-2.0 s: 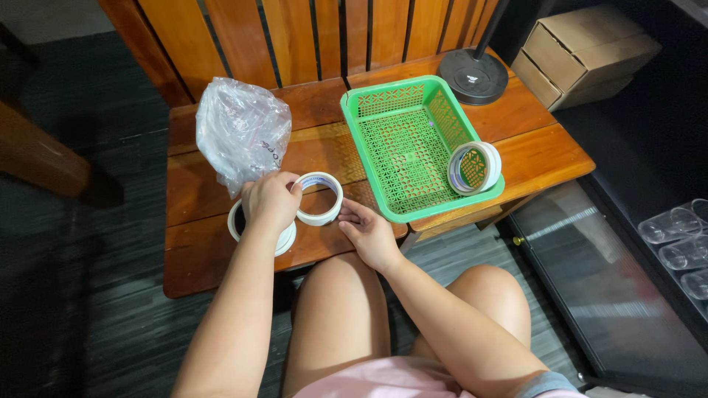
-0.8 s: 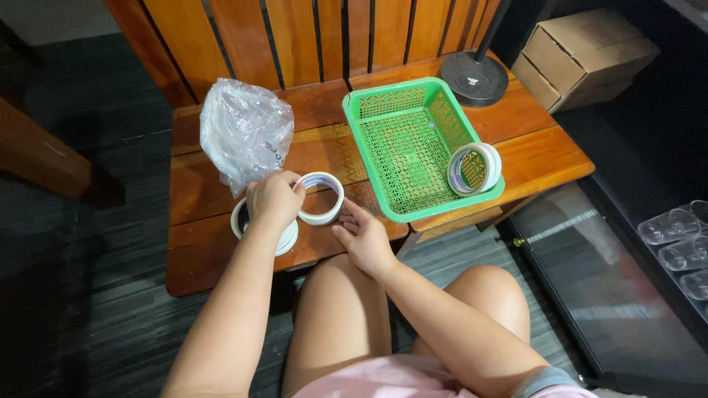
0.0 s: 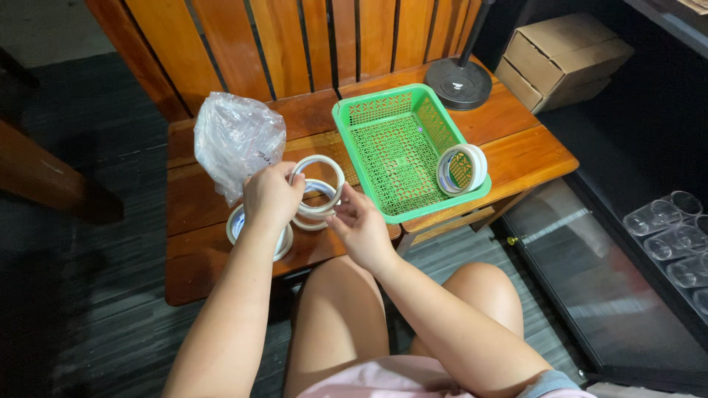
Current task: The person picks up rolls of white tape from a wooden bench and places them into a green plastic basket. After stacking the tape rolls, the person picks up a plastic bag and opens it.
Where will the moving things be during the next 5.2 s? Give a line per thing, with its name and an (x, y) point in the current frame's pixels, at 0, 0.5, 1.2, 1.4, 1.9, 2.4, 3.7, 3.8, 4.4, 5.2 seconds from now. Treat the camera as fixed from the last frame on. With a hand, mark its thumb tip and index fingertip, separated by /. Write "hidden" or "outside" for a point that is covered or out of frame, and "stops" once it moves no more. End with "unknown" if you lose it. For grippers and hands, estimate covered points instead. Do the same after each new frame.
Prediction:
white tape roll: (316, 184) (393, 155) (448, 166) (449, 169) stops
left hand: (301, 176)/(297, 168) (370, 157)/(368, 137) (437, 167)/(435, 153) (443, 169)/(439, 157) (445, 172)/(438, 156) (412, 171)/(406, 149) (300, 188)/(302, 188) stops
right hand: (328, 220)/(346, 184) (412, 189)/(428, 155) (461, 195)/(471, 168) (458, 197)/(469, 171) (455, 198)/(472, 173) (440, 196)/(450, 166) (334, 230)/(340, 207) stops

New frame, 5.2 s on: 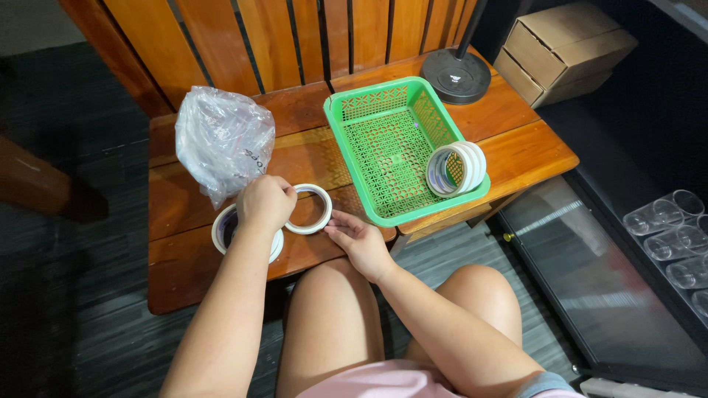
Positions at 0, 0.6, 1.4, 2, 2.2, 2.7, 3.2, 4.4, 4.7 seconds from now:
white tape roll: (306, 208) (306, 207) (342, 171) (432, 161) (435, 164) (442, 169) stops
left hand: (291, 189)/(293, 193) (293, 190)/(295, 193) (326, 161)/(322, 148) (413, 158)/(415, 144) (420, 160)/(421, 147) (428, 163)/(428, 151) (432, 167)/(429, 151) (291, 171)/(288, 164) (291, 175)/(288, 182)
right hand: (329, 233)/(331, 211) (323, 239)/(333, 209) (361, 211)/(374, 171) (452, 200)/(455, 164) (451, 201)/(456, 169) (449, 202)/(460, 175) (447, 203)/(464, 175) (332, 253)/(334, 229) (327, 239)/(335, 214)

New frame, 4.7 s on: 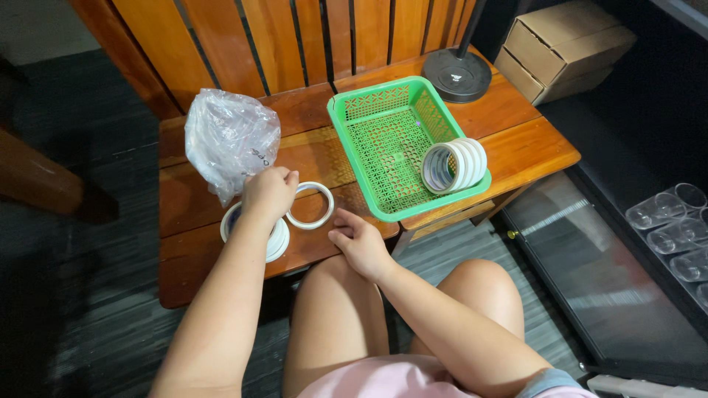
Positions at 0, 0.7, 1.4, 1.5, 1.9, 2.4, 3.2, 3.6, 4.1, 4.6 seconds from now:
white tape roll: (309, 205) (308, 205) (309, 204) (309, 204) (310, 205) (310, 205) (309, 205) (312, 187) (350, 154) (419, 157)
left hand: (296, 173)/(294, 180) (296, 190)/(297, 188) (297, 190)/(298, 188) (297, 190)/(298, 188) (296, 191)/(297, 187) (296, 191)/(296, 187) (299, 190)/(299, 188) (297, 170)/(303, 161) (331, 151)/(329, 127) (403, 152)/(403, 133)
right hand: (332, 235)/(339, 211) (328, 238)/(333, 215) (329, 238)/(334, 213) (329, 238)/(334, 213) (330, 238)/(334, 214) (330, 237)/(334, 215) (325, 241)/(332, 216) (320, 239)/(333, 202) (356, 210)/(378, 170) (427, 202)/(440, 170)

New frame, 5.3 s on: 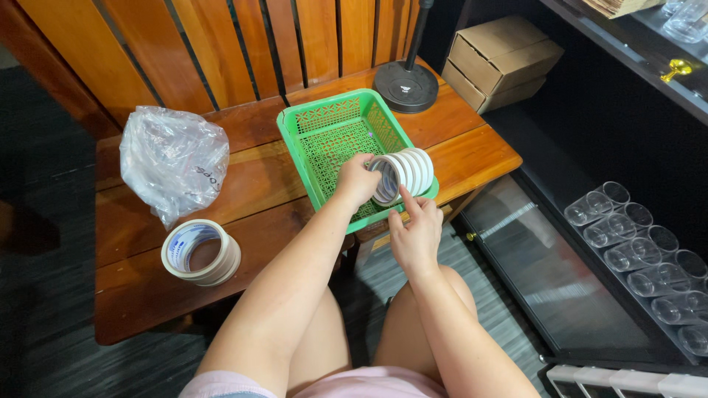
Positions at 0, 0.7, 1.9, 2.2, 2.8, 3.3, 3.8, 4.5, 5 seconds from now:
white tape roll: (195, 249) (195, 249) (194, 250) (236, 239) (261, 225) (263, 223) (263, 223) (260, 221) (253, 222)
white tape roll: (199, 252) (199, 252) (200, 254) (240, 243) (264, 229) stops
stack of white tape rolls: (206, 258) (206, 258) (204, 259) (243, 249) (266, 235) stops
left hand: (377, 174)/(374, 158) (362, 178)/(351, 154) (186, 244)/(167, 231) (220, 235)/(209, 217) (243, 218)/(240, 204) (247, 219)/(240, 201) (247, 218)/(242, 199) (248, 211)/(242, 199) (231, 211)/(229, 199)
right hand: (394, 214)/(401, 189) (388, 210)/(400, 184) (283, 264)/(284, 236) (277, 256)/(283, 223) (282, 242)/(290, 209) (280, 251)/(291, 213) (284, 249)/(296, 218) (280, 253)/(295, 216) (279, 258)/(291, 218)

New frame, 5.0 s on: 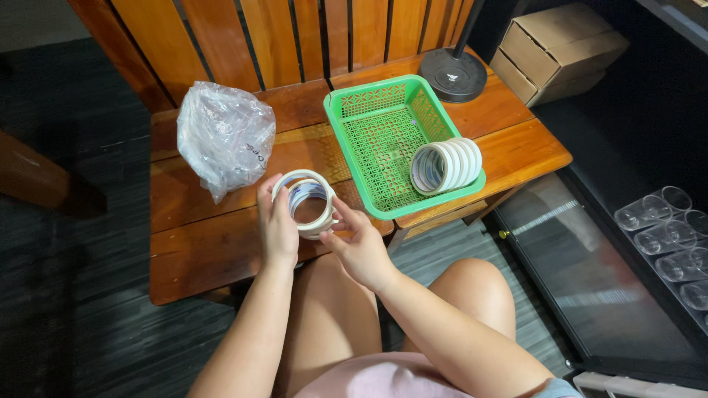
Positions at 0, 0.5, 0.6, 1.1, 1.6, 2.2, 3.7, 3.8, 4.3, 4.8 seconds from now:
white tape roll: (302, 199) (357, 169) (375, 163) (418, 161) (421, 167) stops
left hand: (282, 187)/(280, 175) (331, 161)/(335, 137) (350, 158)/(355, 130) (410, 157)/(409, 129) (416, 163)/(414, 140) (418, 163)/(411, 142) (278, 185)/(275, 170) (283, 194)/(278, 178) (287, 201)/(284, 185) (285, 204)/(284, 187)
right hand: (324, 236)/(336, 198) (381, 206)/(395, 172) (394, 204)/(410, 168) (421, 211)/(437, 172) (428, 218)/(439, 180) (429, 218)/(441, 180) (346, 236)/(347, 209) (332, 246)/(338, 214) (323, 241)/(336, 200) (325, 249)/(338, 202)

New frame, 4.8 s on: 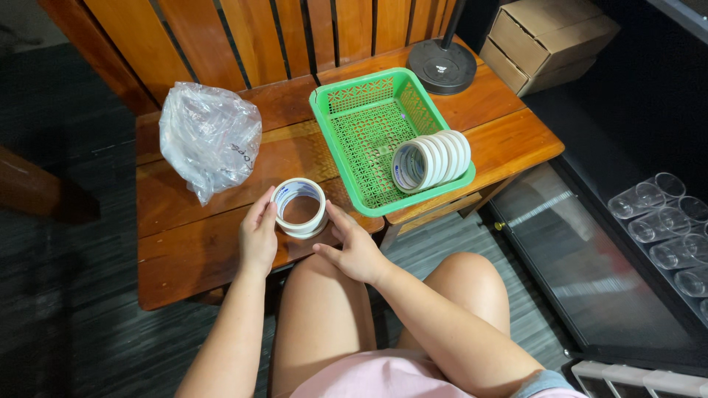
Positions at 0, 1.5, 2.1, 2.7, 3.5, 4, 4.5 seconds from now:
white tape roll: (299, 203) (293, 205) (311, 195) (385, 159) (399, 163) (402, 168) (403, 169)
left hand: (272, 204)/(272, 187) (275, 210)/(267, 189) (281, 199)/(281, 172) (368, 151)/(362, 137) (388, 162)/(387, 138) (391, 163)/(392, 143) (394, 161)/(388, 134)
right hand: (314, 248)/(326, 200) (312, 255)/(321, 207) (335, 228)/(343, 194) (407, 212)/(414, 173) (414, 225)/(417, 178) (416, 227)/(419, 184) (415, 219)/(424, 175)

